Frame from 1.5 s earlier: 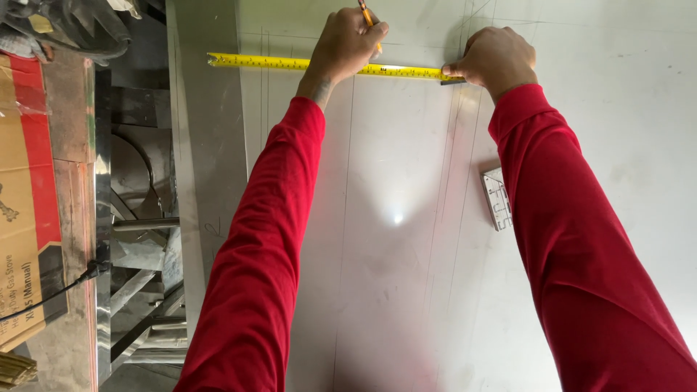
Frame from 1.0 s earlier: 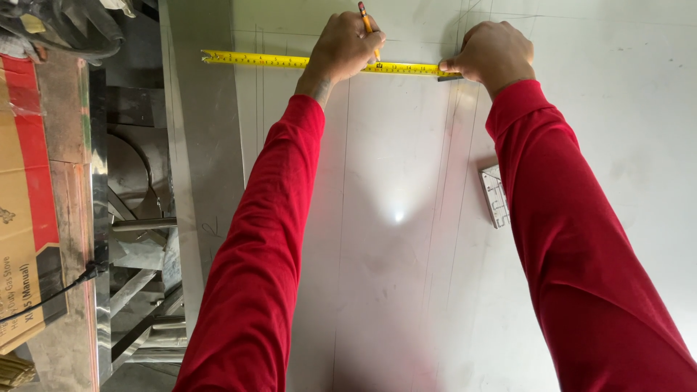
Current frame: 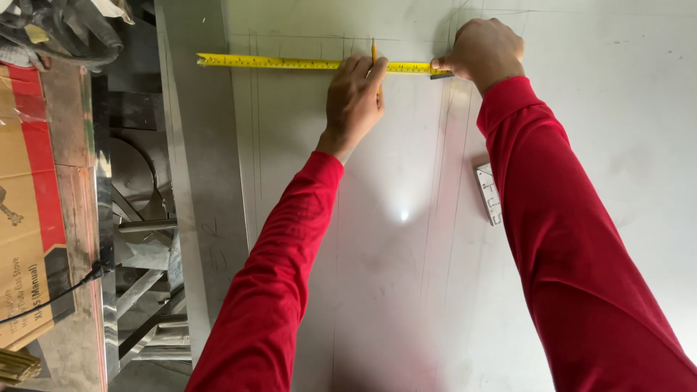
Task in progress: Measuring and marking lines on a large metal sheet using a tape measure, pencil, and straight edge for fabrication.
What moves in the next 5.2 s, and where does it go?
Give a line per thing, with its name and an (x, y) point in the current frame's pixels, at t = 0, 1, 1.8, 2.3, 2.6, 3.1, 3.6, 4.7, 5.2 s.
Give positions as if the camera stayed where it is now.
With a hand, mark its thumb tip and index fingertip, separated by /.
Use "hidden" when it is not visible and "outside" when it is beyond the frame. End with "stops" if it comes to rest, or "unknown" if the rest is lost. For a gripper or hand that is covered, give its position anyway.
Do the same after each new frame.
yellow and black tape measure: (429, 68) (455, 69) stops
orange pencil: (375, 62) (375, 63) (377, 63) (377, 63) (377, 63) (436, 33) (435, 31) (428, 20) (418, 29)
left hand: (366, 83)/(382, 65) (356, 89)/(382, 73) (359, 83)/(385, 71) (359, 85)/(385, 72) (360, 82)/(385, 71) (451, 27)/(436, 57) (436, 47)/(432, 60) (453, 12)/(449, 9) (426, 42)/(427, 57)
right hand: (433, 66)/(458, 70) (457, 71)/(500, 69) stops

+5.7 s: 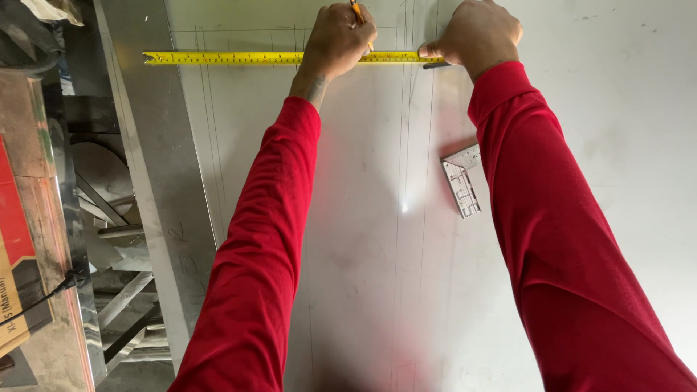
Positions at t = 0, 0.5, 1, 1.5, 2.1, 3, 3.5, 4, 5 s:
yellow and black tape measure: (417, 57) (418, 57) (452, 69) (444, 272) (451, 318) stops
orange pencil: (359, 15) (356, 18) (306, 232) (205, 350) (211, 341) (324, 387) outside outside outside
long metal straight edge: (167, 169) (167, 169) (167, 169) (161, 254) (191, 284) (329, 359) outside outside outside
left hand: (368, 15)/(361, 50) (369, 4)/(362, 31) (317, 220)/(322, 205) (237, 339)/(190, 337) (243, 337)/(187, 338) (360, 391)/(311, 391) outside outside outside
right hand: (419, 58)/(459, 50) (419, 57)/(460, 44) (423, 75)/(450, 79) (421, 280)/(446, 273) (327, 360)/(331, 335) (325, 390)/(344, 329) outside/(346, 382) outside/(340, 371) outside/(337, 367)

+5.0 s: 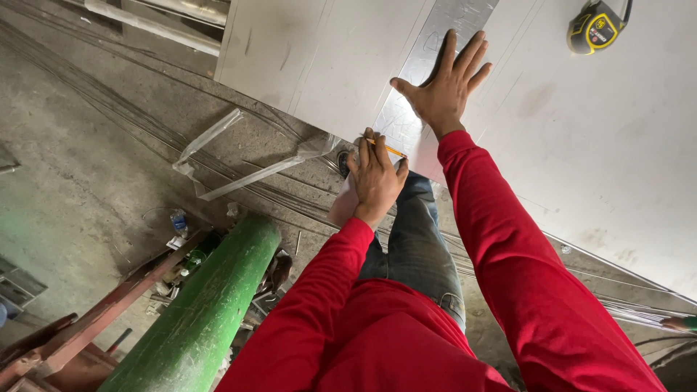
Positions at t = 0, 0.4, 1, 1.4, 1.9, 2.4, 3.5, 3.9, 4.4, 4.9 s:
orange pencil: (387, 148) (386, 148) (387, 150) (387, 147) (389, 148) (391, 147) (390, 149) (390, 148) (391, 148) (412, 136)
long metal straight edge: (414, 87) (419, 74) (422, 67) (450, 23) (454, 12) (444, 21) (414, 83) (415, 81) (415, 79) (448, 24)
left hand: (405, 159)/(381, 137) (405, 159)/(383, 138) (405, 158)/(383, 140) (403, 160)/(382, 136) (399, 173)/(384, 136) (404, 171)/(385, 133) (407, 171)/(384, 138) (406, 170)/(385, 138) (406, 170)/(384, 136) (417, 163)/(410, 119)
right hand: (385, 80)/(453, 28) (386, 81)/(454, 28) (386, 82)/(454, 29) (400, 55)/(470, 10) (404, 36)/outside (406, 30)/outside stops

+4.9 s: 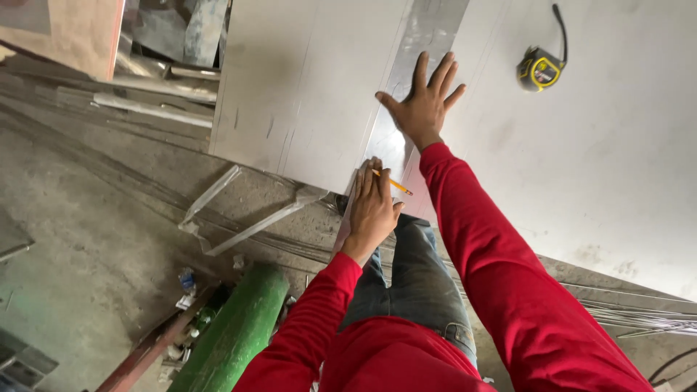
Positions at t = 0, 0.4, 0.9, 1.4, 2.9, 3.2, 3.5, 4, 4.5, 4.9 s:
orange pencil: (392, 182) (392, 177) (397, 181) (418, 99) (439, 51) (429, 77) (428, 73) (424, 82) (363, 142) (368, 143)
long metal straight edge: (405, 87) (410, 86) outside outside outside outside (442, 18) (424, 72) (397, 134) (397, 140)
left hand: (401, 206)/(388, 168) (400, 198)/(387, 161) (414, 191)/(388, 159) (428, 82)/(408, 60) (451, 75)/(448, 48) (438, 102)/(435, 71) (442, 97)/(437, 75) (433, 108)/(432, 85) (369, 138)/(369, 131) (372, 144)/(375, 140)
right hand: (374, 93)/(427, 50) (400, 40)/(437, 5) outside outside outside outside (414, 160)/(412, 159) (377, 200)/(373, 180) (378, 209)/(376, 163) (377, 206)/(377, 164)

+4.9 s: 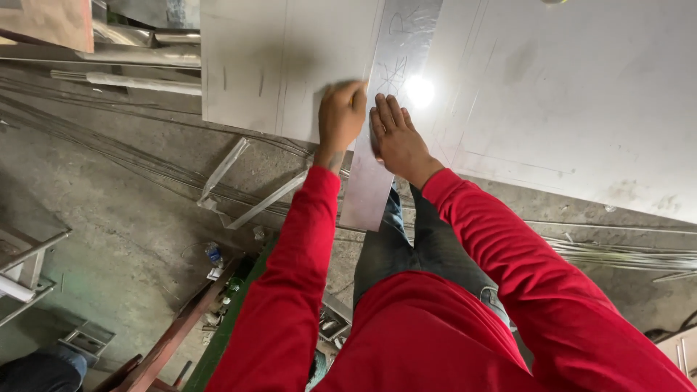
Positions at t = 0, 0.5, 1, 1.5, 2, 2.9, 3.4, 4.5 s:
orange pencil: (360, 87) (329, 172) (369, 183) (394, 170) (421, 187) (416, 178) (429, 163) (431, 160)
long metal straight edge: (394, 82) (391, 79) (420, 81) (469, 55) (470, 106) (461, 126) (463, 125) (484, 54)
left hand: (365, 87)/(368, 83) (334, 175)/(334, 180) (383, 186)/(383, 185) (433, 179)/(398, 167) (440, 180)/(420, 181) (428, 169)/(423, 176) (470, 186)/(441, 160) (468, 180)/(442, 155)
right hand: (378, 158)/(374, 111) (377, 161)/(371, 113) outside outside (463, 58)/(520, 1) (440, 84)/(503, 26) (436, 88)/(503, 27) outside

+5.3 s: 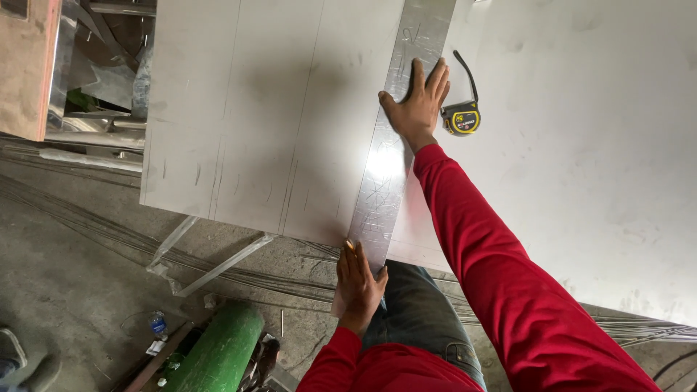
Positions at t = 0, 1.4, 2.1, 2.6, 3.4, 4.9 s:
right hand: (381, 94)/(418, 59) (384, 94)/(421, 60) (383, 93)/(421, 59) (383, 94)/(421, 61) (382, 94)/(421, 60) (359, 209)/(371, 163)

